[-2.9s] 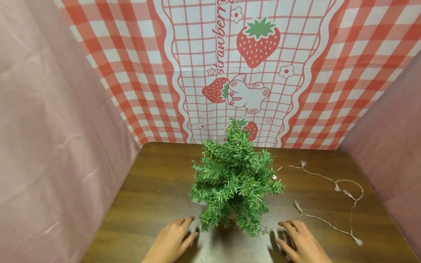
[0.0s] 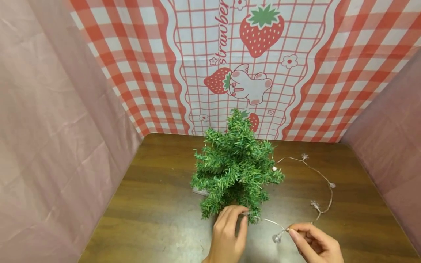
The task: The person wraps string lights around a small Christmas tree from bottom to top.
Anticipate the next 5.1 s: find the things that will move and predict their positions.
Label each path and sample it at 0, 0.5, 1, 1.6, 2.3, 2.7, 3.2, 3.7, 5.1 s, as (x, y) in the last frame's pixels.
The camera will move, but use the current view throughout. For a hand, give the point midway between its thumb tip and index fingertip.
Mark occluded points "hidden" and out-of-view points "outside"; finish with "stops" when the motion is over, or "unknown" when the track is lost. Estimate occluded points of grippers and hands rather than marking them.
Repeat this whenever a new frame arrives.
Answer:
string lights with battery box: (289, 229) (292, 226) (304, 226) (308, 209) (309, 189) (295, 174) (280, 178) (275, 179) (279, 166)
left hand: (251, 212) (249, 209) (253, 212) (251, 216) (250, 226) (250, 225) (237, 213) (184, 160) (216, 139)
right hand: (295, 231) (309, 231) (333, 233) (344, 211) (332, 187) (312, 167) (288, 162) (280, 162) (283, 146)

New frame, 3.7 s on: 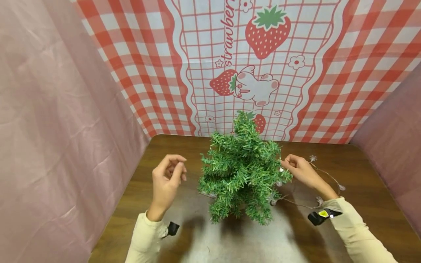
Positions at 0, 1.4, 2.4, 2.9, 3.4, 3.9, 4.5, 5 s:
string lights with battery box: (282, 181) (286, 168) (269, 141) (298, 185) (298, 189) (296, 164) (293, 161) (294, 167)
left hand: (190, 162) (222, 141) (238, 140) (248, 138) (241, 138) (238, 141) (219, 137) (212, 138)
right hand: (287, 164) (290, 148) (263, 131) (248, 122) (252, 125) (278, 142) (277, 139) (285, 149)

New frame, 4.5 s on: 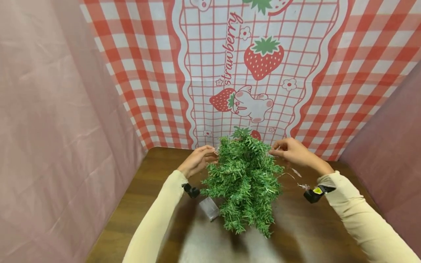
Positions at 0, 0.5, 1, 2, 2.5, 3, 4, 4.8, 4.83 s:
string lights with battery box: (288, 173) (289, 179) (288, 183) (286, 184) (280, 184) (270, 151) (274, 156) (275, 146) (275, 146)
left hand: (218, 150) (212, 150) (219, 153) (211, 157) (216, 144) (236, 141) (208, 154) stops
right hand: (273, 152) (280, 162) (281, 148) (281, 165) (266, 136) (240, 129) (279, 154) (281, 139) (281, 139)

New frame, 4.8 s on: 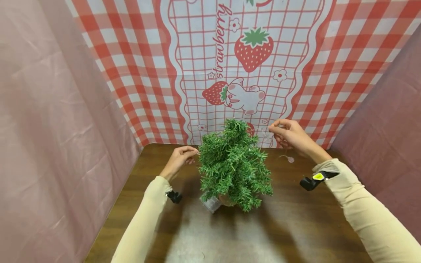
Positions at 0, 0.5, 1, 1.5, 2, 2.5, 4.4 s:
string lights with battery box: (268, 137) (264, 126) (263, 106) (260, 89) (235, 108) (228, 125) (200, 186)
left hand: (201, 150) (200, 145) (200, 134) (197, 126) (190, 127) (191, 132) (183, 145)
right hand: (272, 129) (271, 124) (270, 103) (268, 83) (260, 103) (250, 124) (228, 214)

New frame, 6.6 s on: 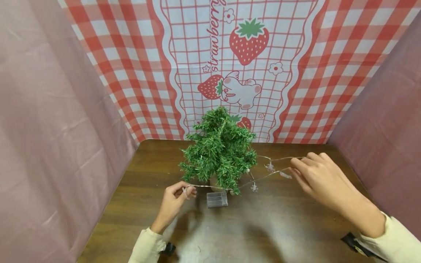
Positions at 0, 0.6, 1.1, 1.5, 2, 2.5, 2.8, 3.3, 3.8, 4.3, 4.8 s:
small artificial Christmas tree: (219, 150) (219, 150) (219, 150) (219, 150) (219, 150) (219, 150) (219, 150) (222, 151) (227, 154) (236, 164) (235, 163)
string lights with battery box: (254, 181) (264, 171) (273, 168) (277, 163) (280, 161) (279, 159) (278, 155) (276, 152) (276, 144) (280, 145) (277, 142)
left hand: (197, 189) (203, 186) (204, 185) (206, 187) (204, 189) (178, 150) (181, 135) (205, 141) (201, 155) (212, 158) (209, 143)
right hand: (295, 170) (319, 160) (325, 157) (332, 151) (333, 145) (327, 141) (318, 135) (303, 134) (295, 132) (294, 129) (289, 130)

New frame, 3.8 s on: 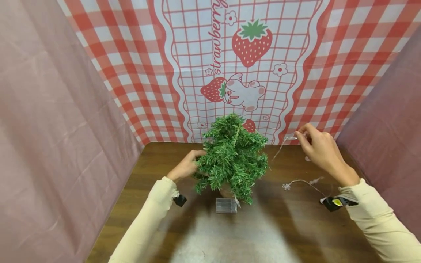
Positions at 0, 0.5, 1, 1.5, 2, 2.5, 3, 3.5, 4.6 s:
small artificial Christmas tree: (232, 158) (242, 168) (240, 167) (243, 172) stops
string lights with battery box: (282, 147) (286, 148) (283, 145) (284, 158) (283, 171) (288, 190) (288, 188) (288, 188) (282, 172)
left hand: (206, 159) (216, 162) (213, 147) (219, 158) (222, 138) (238, 130) (245, 127) (244, 134) (233, 133)
right hand: (301, 134) (301, 132) (295, 132) (279, 131) (268, 131) (260, 116) (247, 123) (252, 126) (277, 140)

